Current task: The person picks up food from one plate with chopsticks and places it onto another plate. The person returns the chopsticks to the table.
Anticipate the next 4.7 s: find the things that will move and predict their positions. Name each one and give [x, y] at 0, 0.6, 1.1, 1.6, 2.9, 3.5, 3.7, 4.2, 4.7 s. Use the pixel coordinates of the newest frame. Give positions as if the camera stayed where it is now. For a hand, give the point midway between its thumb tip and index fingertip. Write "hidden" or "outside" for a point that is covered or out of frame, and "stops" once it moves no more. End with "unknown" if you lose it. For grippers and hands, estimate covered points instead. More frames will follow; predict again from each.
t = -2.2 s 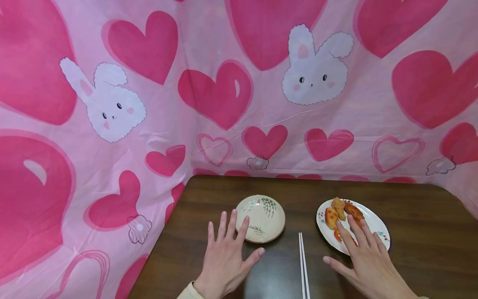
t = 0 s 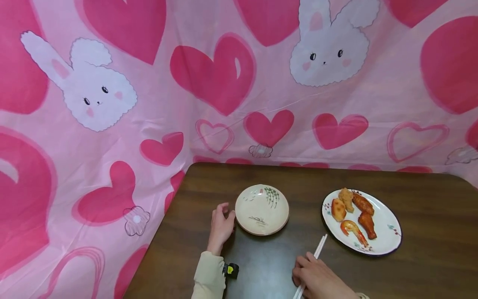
pair of white chopsticks: [308, 270] [296, 282] [323, 256] [318, 252] [323, 260] [325, 259] [324, 259] [327, 258] [384, 242]
right hand: [301, 295] [295, 293] [316, 262] [310, 257] [312, 264] [312, 265] [311, 265] [310, 266] [358, 234]

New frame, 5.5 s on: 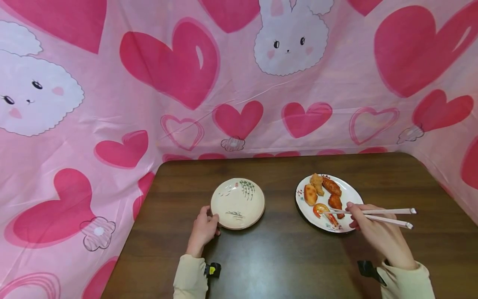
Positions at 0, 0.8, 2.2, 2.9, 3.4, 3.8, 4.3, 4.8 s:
pair of white chopsticks: [365, 214] [361, 213] [366, 214] [374, 217] [368, 214] [343, 210] [312, 205] [287, 196]
curled orange shrimp: [323, 209] [323, 209] [325, 209] [328, 208] [319, 204] [298, 201] [273, 198] [252, 194]
right hand: [352, 211] [349, 213] [353, 213] [360, 216] [353, 214] unknown

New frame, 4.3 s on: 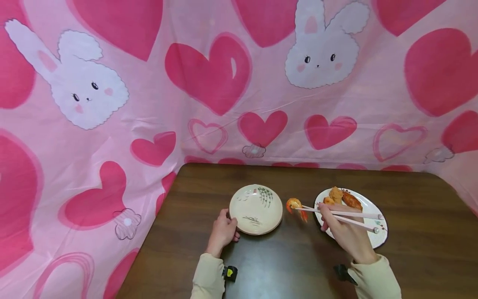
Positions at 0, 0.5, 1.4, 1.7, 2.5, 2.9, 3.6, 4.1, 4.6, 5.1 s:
pair of white chopsticks: [335, 215] [309, 205] [280, 198] [276, 195] [277, 193] [278, 193] [297, 197] [331, 203] [372, 211] [396, 227]
curled orange shrimp: [296, 204] [275, 199] [261, 200] [258, 197] stops
right hand: [321, 213] [298, 208] [270, 200] [267, 200] [267, 194] [268, 195] [285, 198] [317, 202] [357, 204] [381, 220]

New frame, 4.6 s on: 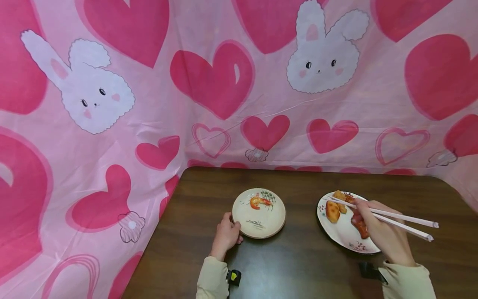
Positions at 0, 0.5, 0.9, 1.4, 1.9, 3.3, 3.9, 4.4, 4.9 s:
pair of white chopsticks: [375, 213] [400, 230] [405, 241] [404, 245] [405, 246] [401, 249] [393, 247] [370, 242] [341, 235]
reddish-brown chicken drumstick: [359, 224] [359, 224] [359, 224] [359, 224] [359, 224] [355, 220] [341, 212] [320, 208] [294, 204]
right hand: [360, 207] [384, 223] [392, 233] [393, 240] [395, 244] [392, 247] [379, 239] [357, 236] [328, 229]

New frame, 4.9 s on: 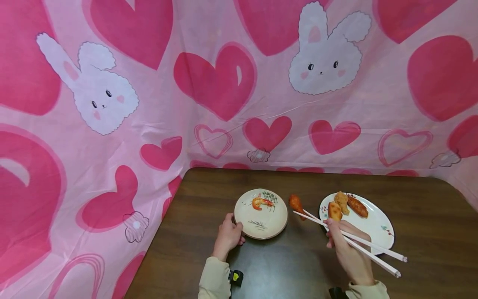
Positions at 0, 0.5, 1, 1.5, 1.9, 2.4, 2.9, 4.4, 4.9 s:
pair of white chopsticks: [344, 236] [316, 231] [298, 232] [283, 230] [276, 228] [268, 225] [271, 226] [273, 224] [294, 224]
reddish-brown chicken drumstick: [297, 204] [275, 206] [261, 213] [253, 216] [250, 215] [247, 211] [247, 210] [247, 206] [247, 206]
right hand: [330, 230] [303, 225] [287, 230] [273, 228] [266, 226] [259, 224] [261, 224] [263, 221] [281, 220]

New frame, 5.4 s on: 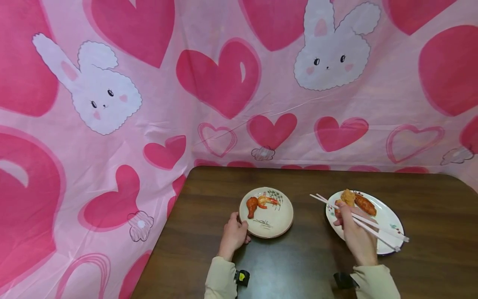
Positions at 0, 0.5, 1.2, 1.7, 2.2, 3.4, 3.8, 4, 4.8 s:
pair of white chopsticks: [354, 218] [401, 234] [395, 234] [388, 228] [377, 226] [391, 239] [391, 240] [391, 239] [387, 238]
right hand: [342, 208] [388, 221] [389, 225] [378, 218] [365, 222] [383, 228] [383, 228] [383, 229] [378, 226]

